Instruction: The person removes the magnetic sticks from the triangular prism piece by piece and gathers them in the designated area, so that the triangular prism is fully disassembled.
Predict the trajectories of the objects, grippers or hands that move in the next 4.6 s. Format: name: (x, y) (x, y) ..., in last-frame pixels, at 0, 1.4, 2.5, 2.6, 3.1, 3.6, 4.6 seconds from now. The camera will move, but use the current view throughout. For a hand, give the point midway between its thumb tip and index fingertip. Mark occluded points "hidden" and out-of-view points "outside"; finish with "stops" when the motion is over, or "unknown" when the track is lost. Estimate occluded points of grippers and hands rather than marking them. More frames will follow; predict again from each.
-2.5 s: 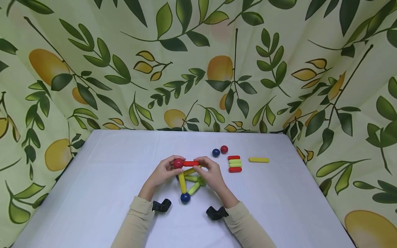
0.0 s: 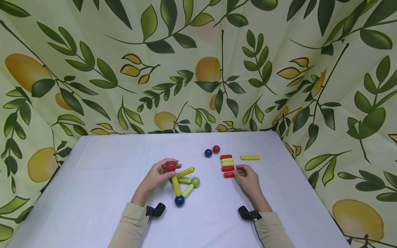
long yellow magnetic stick: (185, 172) (186, 173) (230, 157) (238, 157) (252, 162) stops
left hand: (178, 169) (179, 177) (179, 178) (178, 178) (178, 178) (179, 178) (184, 179)
right hand: (238, 171) (191, 173) (239, 157) (248, 157) (262, 161) (264, 161) (225, 162)

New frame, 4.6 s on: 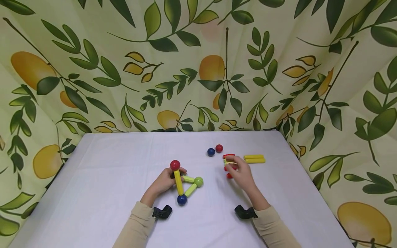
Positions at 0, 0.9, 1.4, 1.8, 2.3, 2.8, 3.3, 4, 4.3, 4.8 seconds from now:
light green magnetic ball: (198, 182) (198, 182) (199, 183) (202, 170) (197, 154) stops
right hand: (228, 162) (196, 186) (197, 185) (201, 171) (197, 154) (198, 153) (196, 162) (173, 165) (174, 165) (177, 163)

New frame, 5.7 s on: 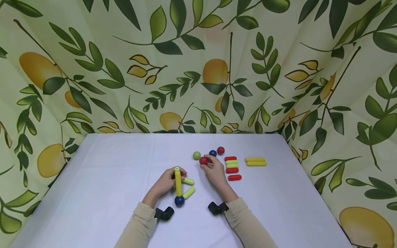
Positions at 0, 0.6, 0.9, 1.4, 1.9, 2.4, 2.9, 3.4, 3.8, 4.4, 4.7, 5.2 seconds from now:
short light green magnetic stick: (177, 169) (177, 169) (177, 169) (177, 169) (177, 169) (180, 170) (184, 169) (185, 168) (199, 168) (236, 181) stops
right hand: (203, 161) (205, 161) (206, 160) (193, 163) (179, 170) (180, 171) (184, 170) (189, 168) (203, 168) (240, 180) (241, 182) (245, 181)

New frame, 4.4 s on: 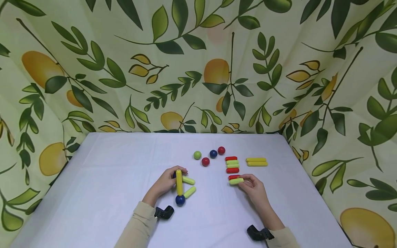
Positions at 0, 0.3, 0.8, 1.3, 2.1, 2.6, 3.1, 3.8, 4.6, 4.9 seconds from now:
long yellow magnetic stick: (179, 183) (179, 183) (179, 183) (179, 183) (179, 183) (181, 183) (185, 182) (189, 173) (253, 160) (260, 164)
right hand: (241, 180) (242, 183) (245, 181) (225, 175) (177, 175) (181, 175) (187, 175) (195, 171) (264, 158) (272, 163)

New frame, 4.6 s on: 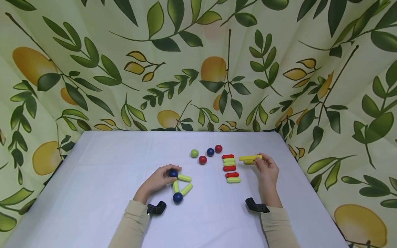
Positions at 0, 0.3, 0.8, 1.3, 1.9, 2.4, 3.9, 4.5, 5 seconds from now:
long yellow magnetic stick: (250, 158) (256, 162) (255, 165) stops
short light green magnetic stick: (187, 189) (187, 189) (187, 189) (187, 189) (187, 189) (186, 190) (235, 184) stops
right hand: (261, 156) (268, 161) (270, 164) (264, 160) (197, 183) (190, 191) (240, 186) (242, 181) (217, 173)

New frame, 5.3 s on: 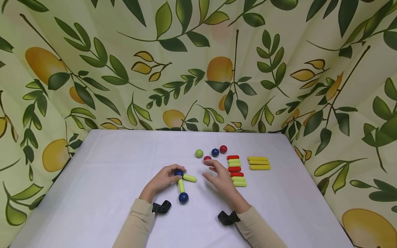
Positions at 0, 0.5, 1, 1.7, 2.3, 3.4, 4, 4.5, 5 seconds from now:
short light green magnetic stick: (190, 178) (190, 177) (190, 177) (195, 169) (220, 171) (240, 187) stops
short light green magnetic stick: (181, 185) (181, 185) (181, 185) (183, 184) (183, 184) (183, 184) (190, 182) stops
dark blue magnetic ball: (184, 198) (184, 198) (184, 198) (186, 196) (187, 196) (187, 196) (200, 185) stops
right hand: (205, 169) (191, 179) (193, 179) (200, 172) (225, 174) (249, 189) (239, 177) (200, 183) (200, 183)

